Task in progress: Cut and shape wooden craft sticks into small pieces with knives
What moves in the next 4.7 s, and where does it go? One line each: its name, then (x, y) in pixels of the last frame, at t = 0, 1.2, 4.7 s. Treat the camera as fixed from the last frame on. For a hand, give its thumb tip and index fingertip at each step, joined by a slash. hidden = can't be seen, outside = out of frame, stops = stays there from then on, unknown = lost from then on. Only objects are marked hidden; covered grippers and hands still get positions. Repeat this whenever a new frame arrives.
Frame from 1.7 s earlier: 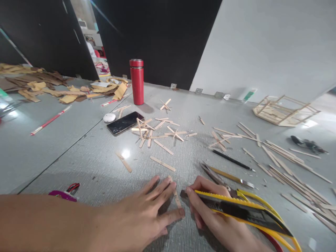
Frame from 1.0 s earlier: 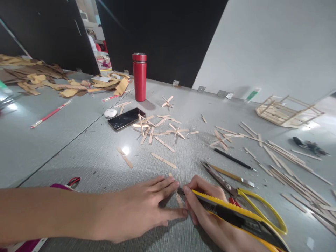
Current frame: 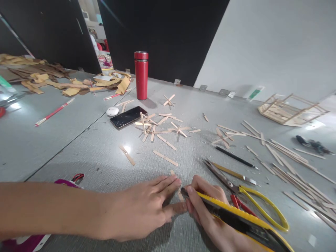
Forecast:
yellow and black utility knife: (235, 218) (219, 227) hidden
left hand: (156, 221)/(191, 201) (174, 221)/(196, 203) (168, 207)/(190, 198)
right hand: (187, 186)/(197, 206) (197, 198)/(189, 199) unknown

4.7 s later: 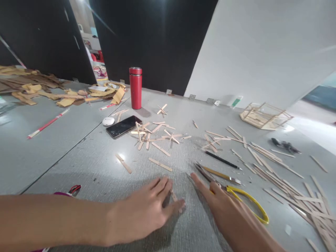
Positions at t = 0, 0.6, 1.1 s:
notched wooden craft stick: (175, 198) (177, 188) (190, 191)
left hand: (164, 211)/(183, 199) (168, 188)/(170, 191) (193, 201)/(189, 207)

